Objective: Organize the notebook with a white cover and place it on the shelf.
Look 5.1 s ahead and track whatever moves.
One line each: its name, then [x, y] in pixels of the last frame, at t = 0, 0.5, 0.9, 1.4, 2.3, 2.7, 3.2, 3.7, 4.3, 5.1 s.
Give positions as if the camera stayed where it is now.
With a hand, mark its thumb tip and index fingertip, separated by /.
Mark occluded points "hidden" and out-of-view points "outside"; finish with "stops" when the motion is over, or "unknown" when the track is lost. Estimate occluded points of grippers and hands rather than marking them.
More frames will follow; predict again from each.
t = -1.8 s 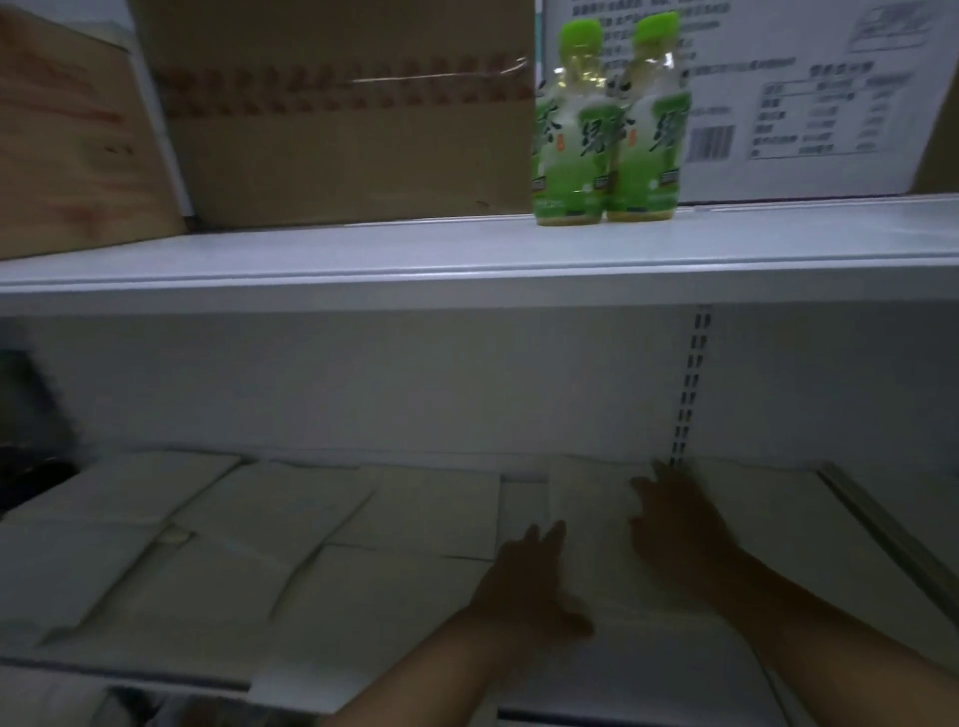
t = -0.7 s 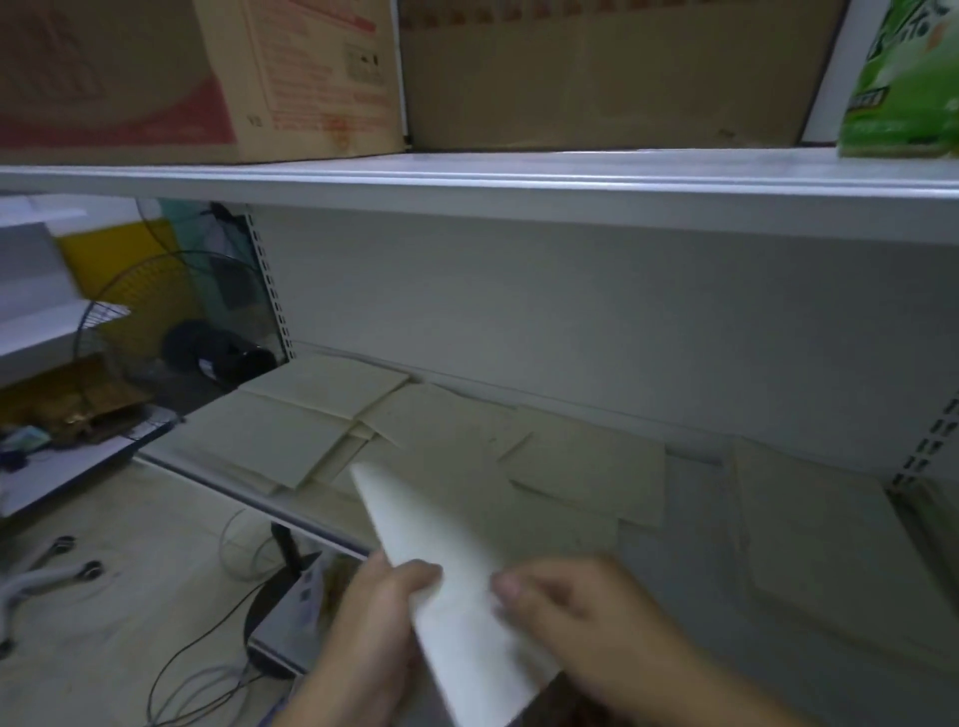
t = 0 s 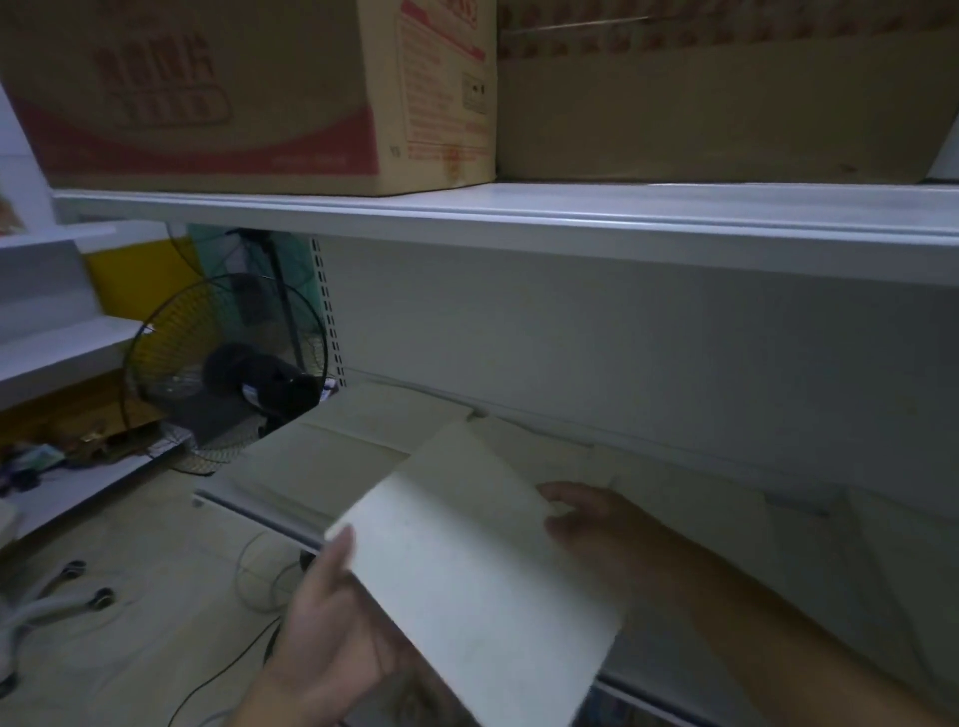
white notebook: [479, 577] [517, 633] [506, 624] [385, 514] hidden hidden hidden hidden hidden hidden
white notebook with blue specks: hidden [494, 450] [494, 450] [505, 457] [497, 495] [480, 505] [444, 475] [654, 519] hidden hidden
white notebook: [689, 507] [689, 507] [689, 507] [689, 507] [689, 507] [669, 510] [696, 481] [760, 632] outside outside
left hand: [348, 517]/[411, 509] [387, 646]/[427, 623] [407, 611]/[435, 613] [351, 543]/[362, 507] [467, 480]/[481, 466] [442, 486]/[459, 468] [410, 459]/[429, 442] [662, 581]/[674, 555] outside/[953, 571] [881, 622]/[847, 538]
right hand: [535, 528]/[518, 507] [480, 547]/[453, 533] [466, 538]/[443, 529] [507, 512]/[521, 463] [661, 536]/[688, 502] [686, 521]/[755, 508] [768, 456]/[778, 425] [747, 491]/[730, 456] outside [938, 553]/[917, 503]

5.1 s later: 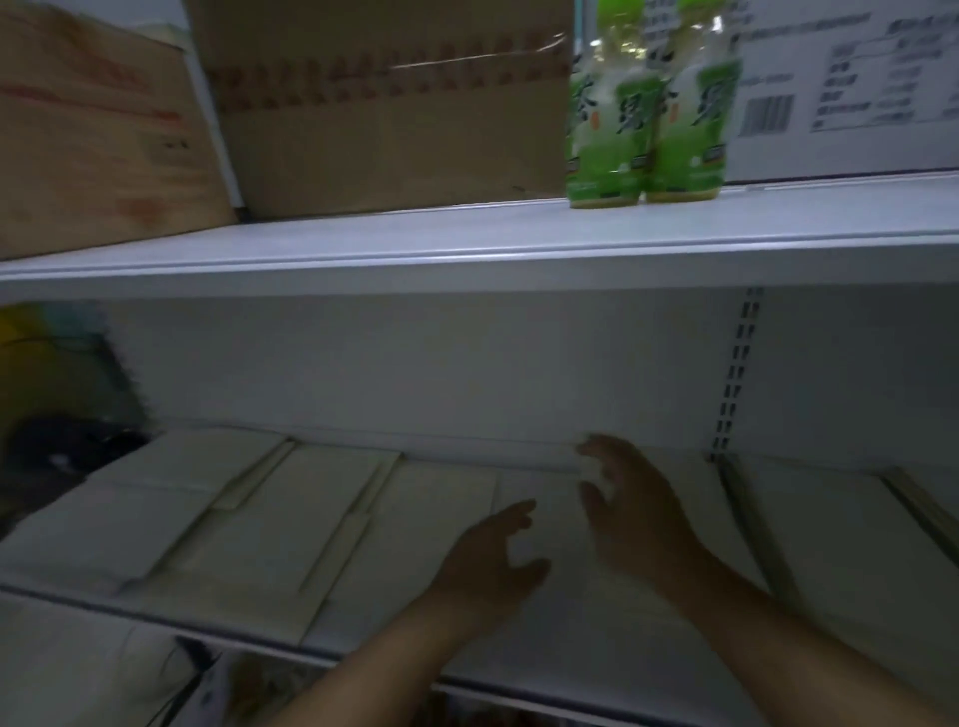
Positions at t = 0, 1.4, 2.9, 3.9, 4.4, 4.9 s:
white notebook: [105, 528] [182, 547] hidden hidden hidden hidden
white notebook: hidden hidden [211, 507] [518, 553] [673, 521] [664, 512]
left hand: [548, 549]/[536, 487] [61, 601]/[93, 524] outside [437, 563]/[459, 483] [633, 511]/[625, 484] [492, 496]/[491, 472]
right hand: [583, 483]/[577, 447] [201, 492]/[173, 515] [206, 456]/[207, 453] [541, 566]/[538, 510] [734, 543]/[717, 497] [646, 524]/[666, 501]

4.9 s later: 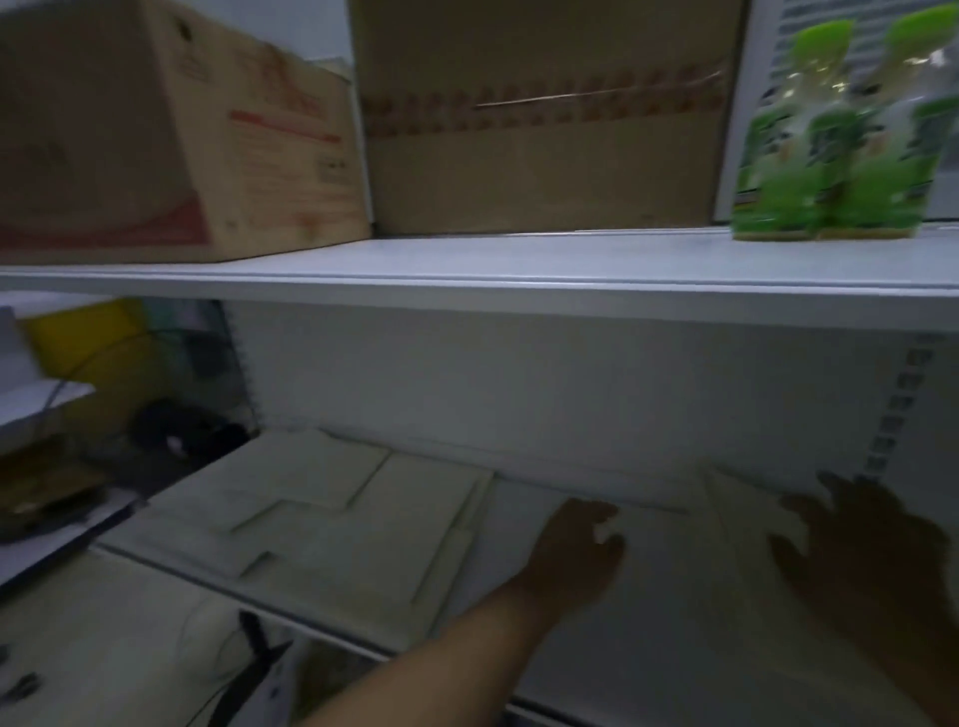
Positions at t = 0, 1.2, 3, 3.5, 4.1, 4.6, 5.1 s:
white notebook: [292, 468] [216, 479] [126, 566] hidden hidden hidden hidden
white notebook: hidden hidden [121, 501] [298, 475] [734, 645] hidden hidden
white notebook with blue specks: hidden hidden [298, 457] [363, 533] outside outside outside
left hand: [616, 530]/[609, 504] [199, 490]/[210, 468] [71, 527]/[122, 491] [259, 570]/[351, 485] [754, 670]/[795, 699] outside outside
right hand: [788, 582]/[807, 559] [250, 464]/[294, 453] [343, 435]/[351, 425] [437, 514]/[454, 492] outside outside outside

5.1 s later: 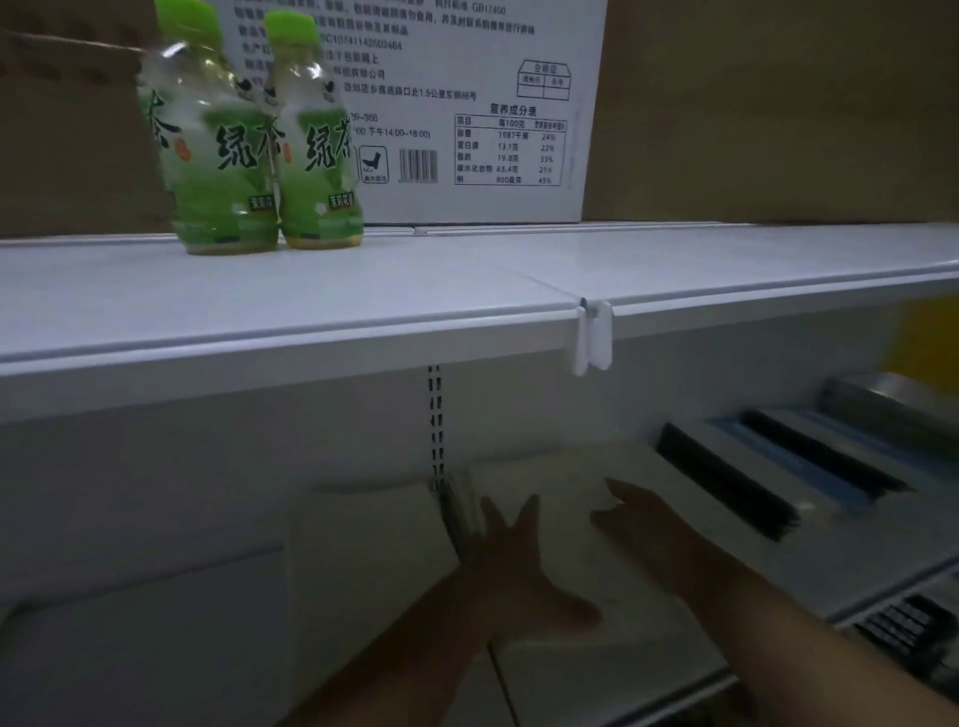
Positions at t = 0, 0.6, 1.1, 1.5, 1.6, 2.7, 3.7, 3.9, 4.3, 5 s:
white notebook with blue specks: [569, 547] [540, 540] [531, 526] stops
left hand: [604, 616]/[536, 485] [576, 608]/[532, 510] [321, 516]/[281, 469] outside outside outside unknown
right hand: [568, 502]/[590, 485] [555, 502]/[551, 498] [398, 507]/[389, 477] outside outside outside outside outside outside outside

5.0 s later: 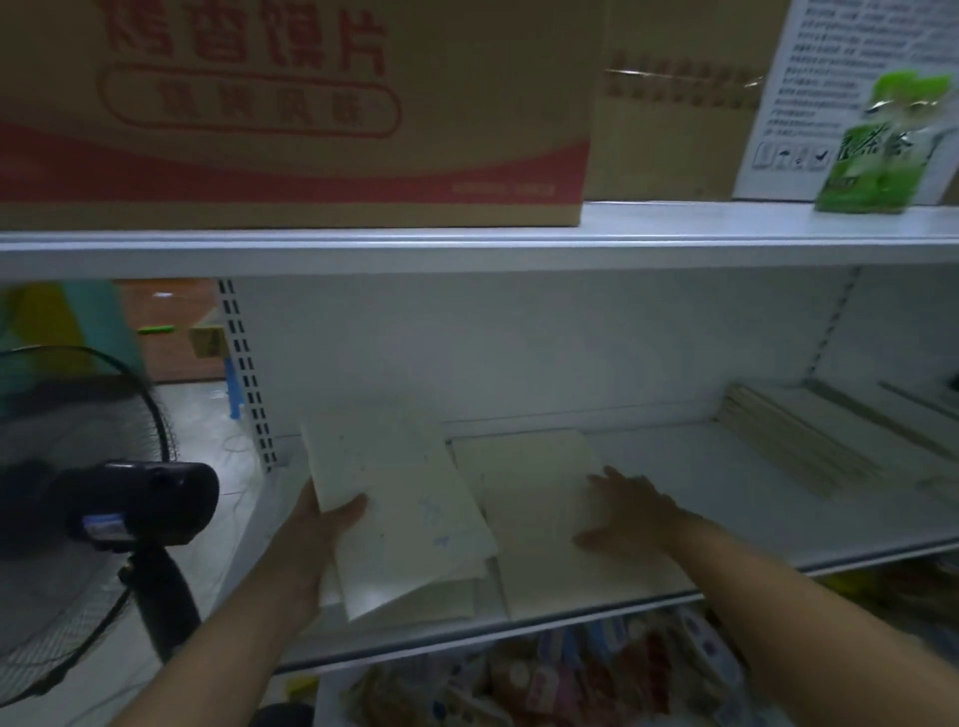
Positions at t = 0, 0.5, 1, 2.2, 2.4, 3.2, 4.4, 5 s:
white notebook with blue specks: [397, 507] [487, 512] [760, 543] [889, 607] [912, 619] hidden hidden hidden
white notebook: [577, 547] [701, 583] outside outside outside outside outside outside
left hand: [370, 493]/[357, 462] [459, 496]/[428, 458] [730, 525]/[707, 494] unknown
right hand: [571, 536]/[590, 471] [692, 524]/[687, 504] outside outside outside/[953, 526] outside outside outside

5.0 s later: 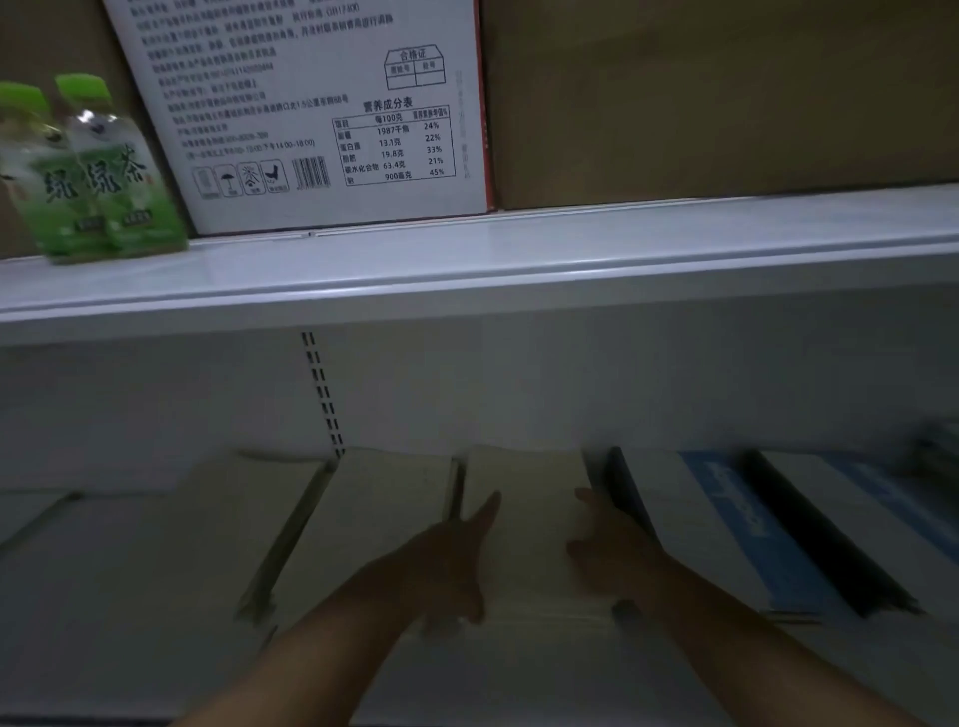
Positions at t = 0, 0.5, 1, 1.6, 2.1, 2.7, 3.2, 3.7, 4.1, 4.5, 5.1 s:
left hand: [480, 613]/[495, 482] [513, 616]/[490, 503] outside outside outside outside outside outside outside outside outside
right hand: [567, 537]/[572, 484] [557, 561]/[552, 546] [47, 561]/[48, 485] outside outside outside outside outside outside outside outside

